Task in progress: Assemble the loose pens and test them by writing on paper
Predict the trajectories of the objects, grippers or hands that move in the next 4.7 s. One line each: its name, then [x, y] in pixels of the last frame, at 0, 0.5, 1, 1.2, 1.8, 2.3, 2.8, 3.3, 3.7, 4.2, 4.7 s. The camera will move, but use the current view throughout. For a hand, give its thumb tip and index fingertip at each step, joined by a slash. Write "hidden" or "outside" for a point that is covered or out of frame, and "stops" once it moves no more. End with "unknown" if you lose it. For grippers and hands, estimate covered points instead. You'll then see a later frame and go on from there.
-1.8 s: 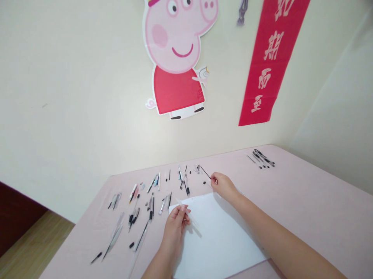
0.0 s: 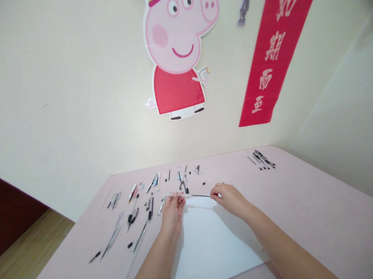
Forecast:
clear pen barrel: [180, 195] [187, 195] stops
black ink refill: [199, 195] [191, 196] [188, 196] [186, 196] stops
small black pen end plug: [203, 184] [203, 184] [203, 184] [203, 184] [203, 184] [203, 184] [203, 186] [203, 189] [202, 192] stops
left hand: [177, 194]/[177, 194] [187, 195]/[187, 195] [187, 196]/[186, 195] [188, 197]/[188, 196] [188, 198]/[188, 196] [185, 196]/[187, 195] stops
right hand: [213, 195]/[211, 200] [207, 199]/[203, 200] [208, 200]/[208, 202] [205, 201]/[206, 202] [203, 201]/[206, 202] [206, 189]/[206, 192] [204, 185]/[203, 188] [205, 190]/[202, 188] [204, 195]/[203, 192] stops

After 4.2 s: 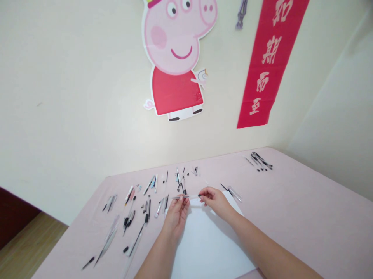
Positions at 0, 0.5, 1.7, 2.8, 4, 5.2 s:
right hand: [200, 197]/[200, 196] [200, 198]/[200, 197] [200, 196]/[202, 203] [200, 197]/[201, 200] [201, 195]/[202, 203] [201, 195]/[205, 206]

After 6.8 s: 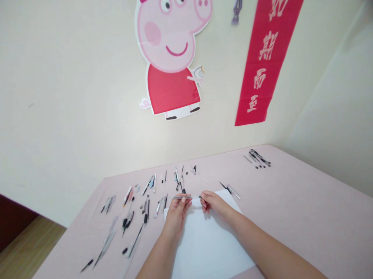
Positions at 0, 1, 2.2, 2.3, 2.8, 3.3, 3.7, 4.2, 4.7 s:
clear pen barrel: [186, 198] [204, 191] [211, 193] [211, 194] [210, 194] [210, 194] [210, 194] [210, 195] [213, 191]
black ink refill: [184, 198] [202, 190] [209, 195] [209, 195] [209, 195] [209, 195] [209, 195] [209, 196] [211, 191]
small black pen end plug: [200, 197] [213, 198] [220, 184] [221, 187] [218, 185] [218, 187] [217, 186] [217, 186] [224, 190]
left hand: [186, 198]/[185, 196] [192, 207]/[192, 203] [191, 214]/[190, 206] [191, 214]/[195, 208] [194, 216]/[202, 210] stops
right hand: [200, 194]/[203, 202] [201, 193]/[195, 187] [203, 198]/[202, 199] [204, 200]/[203, 200] [205, 199]/[204, 201] [205, 199]/[204, 201] [205, 200]/[204, 201] [206, 200]/[204, 202] [206, 193]/[204, 194]

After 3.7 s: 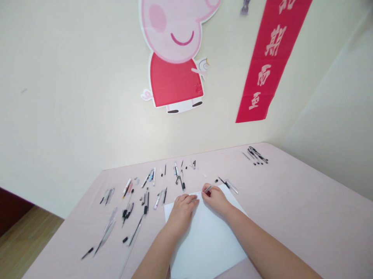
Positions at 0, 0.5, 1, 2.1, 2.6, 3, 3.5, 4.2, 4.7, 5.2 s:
clear pen barrel: [209, 188] [208, 189] [212, 185] [190, 196] [188, 193] [189, 191] [189, 192] [190, 192] [191, 191] [191, 187]
black ink refill: [207, 189] [208, 189] [210, 185] [191, 192] [191, 190] [191, 188] [192, 189] [193, 190] [193, 189] [193, 185]
small black pen end plug: [216, 181] [216, 180] [223, 184] [188, 212] hidden hidden hidden hidden hidden hidden
clear pen cap: [205, 174] [205, 174] [205, 174] [206, 174] [205, 175] [204, 178] [203, 179] [200, 183] [199, 184] [198, 177]
left hand: [192, 208]/[201, 202] [192, 208]/[201, 202] [192, 208]/[201, 203] [191, 195]/[190, 196] [188, 196]/[189, 194] [187, 195]/[188, 194] [187, 196]/[189, 194] stops
right hand: [204, 193]/[203, 195] [204, 194]/[203, 196] [205, 187]/[203, 187] [206, 175]/[203, 169] [206, 176]/[205, 176] [203, 180]/[203, 179] [204, 178]/[201, 179] [201, 182]/[198, 184] [201, 182]/[197, 184] [189, 193]/[187, 196]

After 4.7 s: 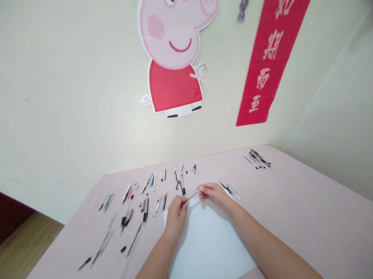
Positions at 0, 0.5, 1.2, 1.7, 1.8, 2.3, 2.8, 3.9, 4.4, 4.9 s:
clear pen barrel: [191, 198] [191, 194] [232, 163] [247, 162] stops
black ink refill: [192, 196] [192, 192] [232, 161] [246, 161] stops
clear pen cap: [199, 190] [198, 183] [229, 151] [242, 157] stops
clear pen barrel: [234, 191] [234, 191] [234, 191] [234, 191] [234, 191] [234, 191] [234, 191] [234, 191] [232, 188] [224, 186]
left hand: [187, 203]/[189, 203] [190, 201]/[188, 202] [195, 209]/[194, 208] [194, 209]/[194, 209] [194, 209]/[194, 209] [195, 210]/[194, 210] [197, 215]/[200, 213] [196, 216]/[201, 215] [197, 215]/[201, 215] [198, 212]/[200, 207]
right hand: [201, 188]/[197, 190] [189, 200]/[188, 203] [231, 170]/[229, 171] [254, 170]/[250, 168] [254, 169]/[251, 167] [252, 169]/[253, 166] [229, 181]/[226, 182] [236, 188]/[234, 187] [236, 192]/[235, 192] [223, 194]/[222, 194]

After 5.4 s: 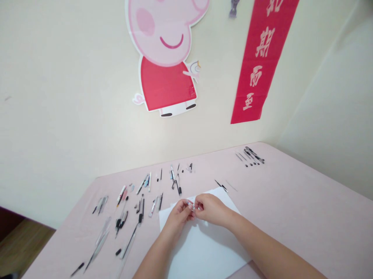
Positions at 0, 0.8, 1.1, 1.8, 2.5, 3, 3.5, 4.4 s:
clear pen barrel: [192, 206] [186, 204] [186, 202] [186, 202] [186, 201] [184, 202] [186, 204] [185, 205]
small black pen end plug: [226, 189] [226, 189] [226, 189] [224, 186] [212, 181] [195, 193] [192, 198] hidden
left hand: [193, 204]/[193, 205] [184, 200]/[185, 203] [183, 200]/[183, 200] [185, 201]/[183, 201] [186, 202]/[184, 200] [187, 203]/[183, 201] [190, 205]/[188, 202] [188, 203]/[187, 201]
right hand: [196, 210]/[197, 211] [238, 182]/[235, 183] [234, 183]/[231, 183] [227, 185]/[224, 186] [214, 184]/[211, 183] [196, 194]/[197, 192] [195, 196]/[192, 195] [233, 188]/[228, 190]

